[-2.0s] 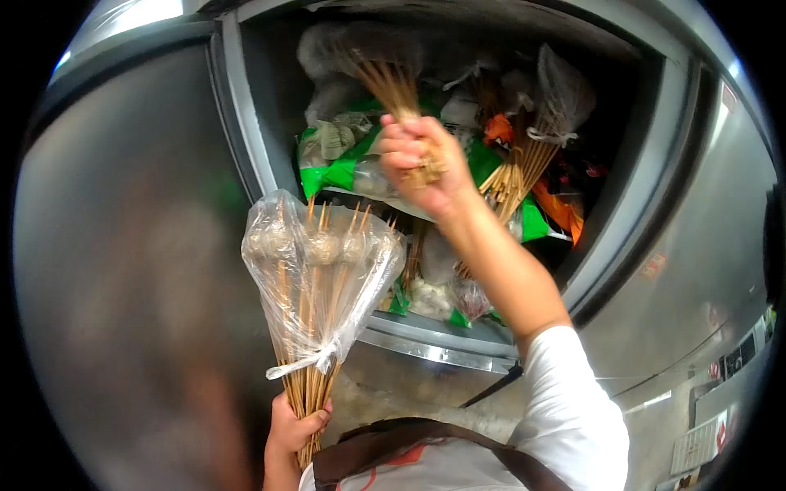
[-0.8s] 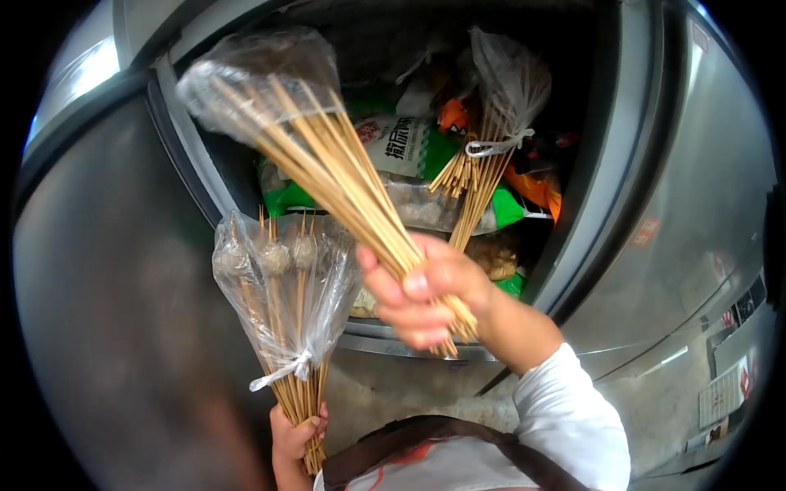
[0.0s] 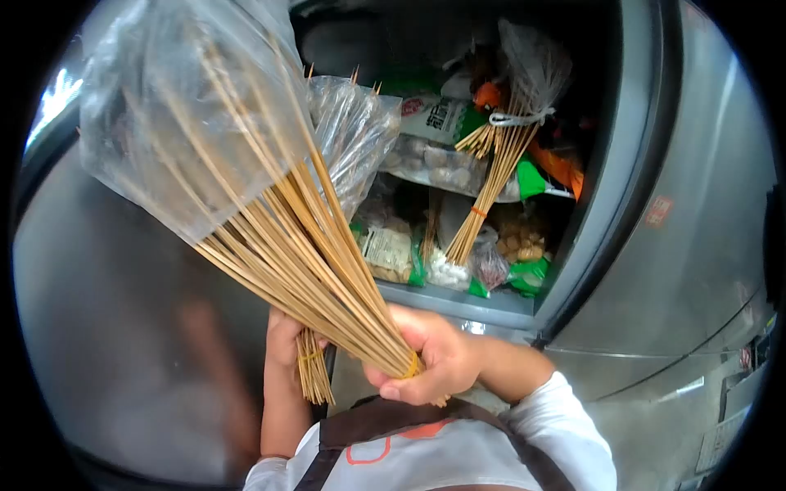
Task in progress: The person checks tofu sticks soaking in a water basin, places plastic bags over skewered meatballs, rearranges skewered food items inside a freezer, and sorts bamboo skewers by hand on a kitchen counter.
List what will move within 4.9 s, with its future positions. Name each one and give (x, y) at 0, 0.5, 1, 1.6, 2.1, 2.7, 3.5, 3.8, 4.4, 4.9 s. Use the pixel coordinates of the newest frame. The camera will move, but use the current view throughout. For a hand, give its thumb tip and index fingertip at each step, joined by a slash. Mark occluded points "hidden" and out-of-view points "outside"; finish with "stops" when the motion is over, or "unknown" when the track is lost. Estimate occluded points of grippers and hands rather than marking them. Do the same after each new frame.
tied bag of meatball skewers: (344, 172) (384, 83) (392, 59) (398, 65) (416, 54) hidden hidden hidden hidden hidden
skewer bundle in frosty plastic bag: (252, 196) (298, 177) (333, 159) (321, 165) (347, 163) (414, 152) (383, 86) (366, 61) (368, 70) (366, 95)
left hand: (306, 303)/(317, 287) (368, 147)/(387, 154) (390, 66)/(398, 71) (405, 100)/(391, 98) (424, 74)/(413, 70) (410, 81)/(401, 79) (308, 70)/(330, 74) (301, 71)/(326, 70) (320, 116)/(316, 114) (354, 149)/(327, 119)
right hand: (390, 396)/(343, 337) (431, 410)/(416, 377) (422, 378)/(416, 348) (399, 350)/(391, 329) (419, 348)/(421, 330) (449, 340)/(443, 309) (375, 184)/(376, 168) (342, 101)/(344, 105) (345, 86)/(351, 91) (359, 92)/(374, 94)

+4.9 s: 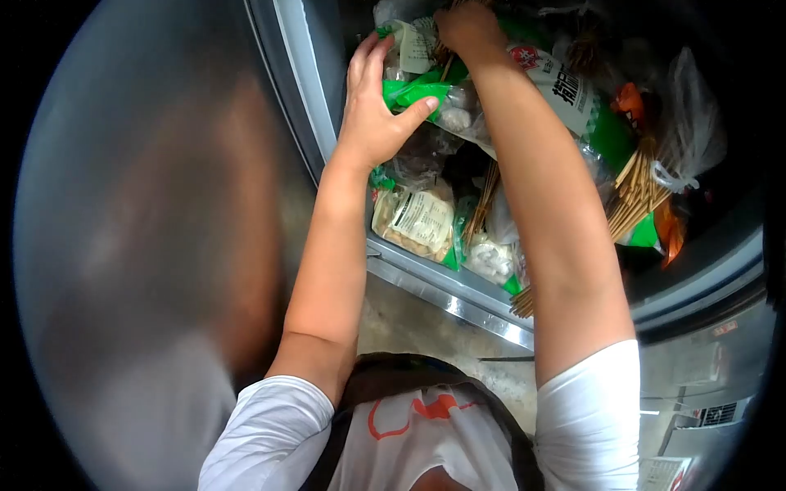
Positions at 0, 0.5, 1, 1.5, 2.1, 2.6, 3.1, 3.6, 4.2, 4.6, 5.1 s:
skewer bundle in frosty plastic bag: (448, 18) (448, 21) outside (488, 5) (462, 40) (436, 53) outside (505, 4) stops
tied bag of skewers with red rubber band: (669, 172) (669, 172) (669, 172) (669, 172) (669, 172) (669, 172) (669, 172) (669, 172) (681, 244) (662, 290) (657, 311)
small bagged bundle of pale ball skewers: (635, 174) (635, 174) (635, 174) (635, 174) (635, 174) (635, 174) (635, 174) (635, 174) (635, 174) (671, 132) (665, 132)
left hand: (432, 100)/(394, 40) (434, 101)/(393, 47) (439, 104)/(400, 53) (408, 65)/(370, 37) (383, 56)/(377, 44) (385, 50)/(382, 37) (402, 44)/(391, 22) (486, 110)/(478, 91) (638, 124)/(621, 168) (659, 199)/(658, 208) (628, 213)/(632, 219)
right hand: (440, 11)/(458, 20) (445, 18)/(486, 18) (438, 27)/(479, 12) (463, 4)/(475, 11) (456, 10)/outside (448, 24)/(495, 15) (436, 9)/outside (604, 259)/(630, 208) (579, 346)/(583, 319) (563, 389)/(573, 371) (564, 397)/(586, 384)

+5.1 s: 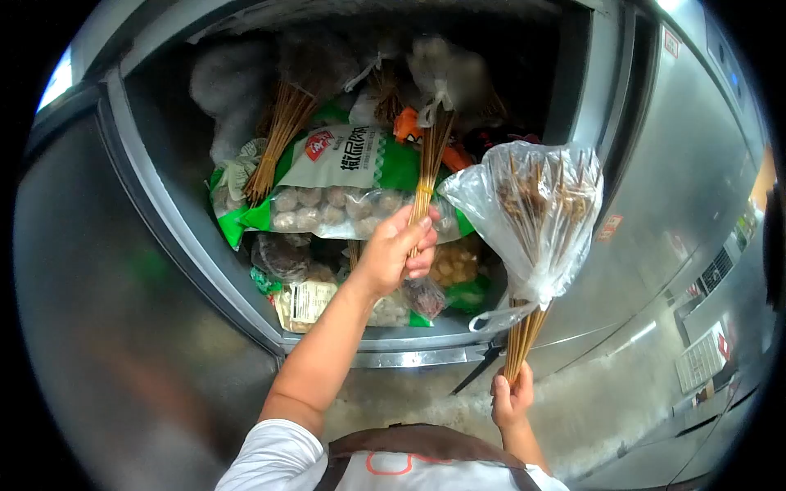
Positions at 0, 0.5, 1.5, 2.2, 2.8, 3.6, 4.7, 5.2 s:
tied bag of skewers with red rubber band: (536, 264) (545, 265) (540, 261) (518, 243) (502, 147) (469, 70) (466, 75) hidden
small bagged bundle of pale ball skewers: (434, 135) (437, 145) (378, 57) (382, 67) (377, 75) (377, 88) (377, 88) hidden
left hand: (426, 218)/(438, 218) (427, 242)/(435, 256) (367, 72)/(372, 81) (379, 84)/(387, 95) (383, 100)/(360, 103) (354, 136)/(341, 135) (355, 143)/(342, 139) unknown
right hand: (501, 378)/(514, 357) (499, 384)/(518, 360) (502, 381)/(520, 356) (488, 375)/(505, 349) (493, 283)/(516, 246) (449, 104)/(456, 102) (446, 108)/(449, 103) unknown

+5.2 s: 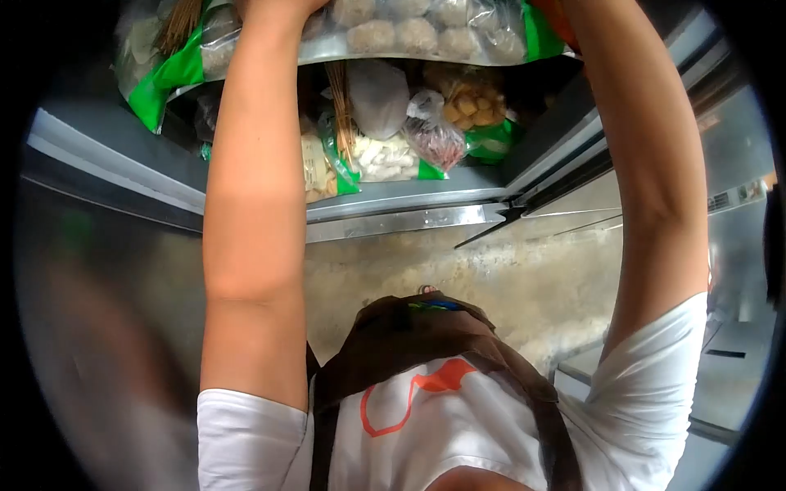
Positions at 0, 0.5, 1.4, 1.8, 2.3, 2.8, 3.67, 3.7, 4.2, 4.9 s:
thin bundle of bamboo skewers: (340, 104) (340, 104) (337, 74) (329, 73) (326, 84) (300, 101) (326, 98) (328, 96) (330, 89) (290, 87)
stainless steel freezer door: (731, 184) (731, 184) (731, 184) (731, 184) (731, 184) (671, 175) (685, 277) (689, 289) (698, 260) (698, 260)

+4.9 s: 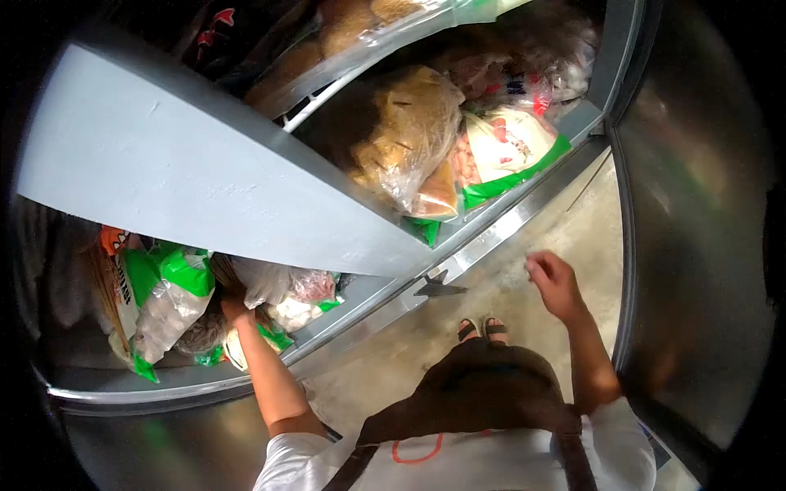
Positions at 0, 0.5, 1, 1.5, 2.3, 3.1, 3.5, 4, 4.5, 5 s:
clear bag of yellow food skewers: (405, 133) (405, 133) (405, 133) (395, 129) (525, 118) (552, 154) (545, 156) (458, 122) (406, 127) (407, 129)
left hand: (243, 287)/(228, 283) (244, 305)/(224, 302) (320, 303)/(299, 297) (329, 344)/(312, 336) (325, 382)/(311, 377) (333, 375)/(316, 370) (332, 386)/(314, 380) (333, 398)/(314, 393) (356, 374)/(344, 366) (397, 349)/(402, 335)
right hand: (533, 265)/(532, 261) (576, 196)/(559, 184) (452, 115)/(448, 126) (427, 104)/(417, 103) (592, 121)/(568, 106) (618, 154)/(591, 142) (606, 152)/(586, 142) (513, 114)/(484, 109) (428, 135)/(441, 136) (530, 176)/(518, 200)

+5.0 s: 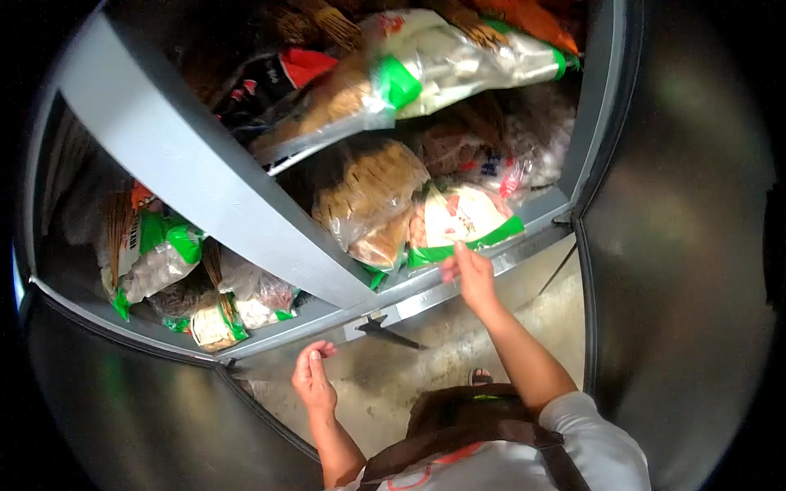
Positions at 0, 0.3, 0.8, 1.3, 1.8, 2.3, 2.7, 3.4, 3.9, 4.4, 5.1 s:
left hand: (312, 353)/(321, 345) (317, 392)/(334, 383) outside/(399, 489) outside/(468, 478) (592, 415)/(591, 400) (635, 295)/(629, 286) (683, 242)/(678, 240) (671, 220)/(665, 224) (669, 148)/(665, 151) (656, 152)/(655, 157) (594, 72)/(593, 75)
right hand: (458, 246)/(446, 264) (451, 280)/(439, 303) (367, 435)/(369, 445) (475, 463)/(484, 463) (597, 396)/(594, 403) (649, 331)/(647, 340) (688, 327)/(685, 336) (717, 229)/(717, 236) (720, 234)/(719, 234) (685, 133)/(686, 137) (642, 92)/(644, 96)

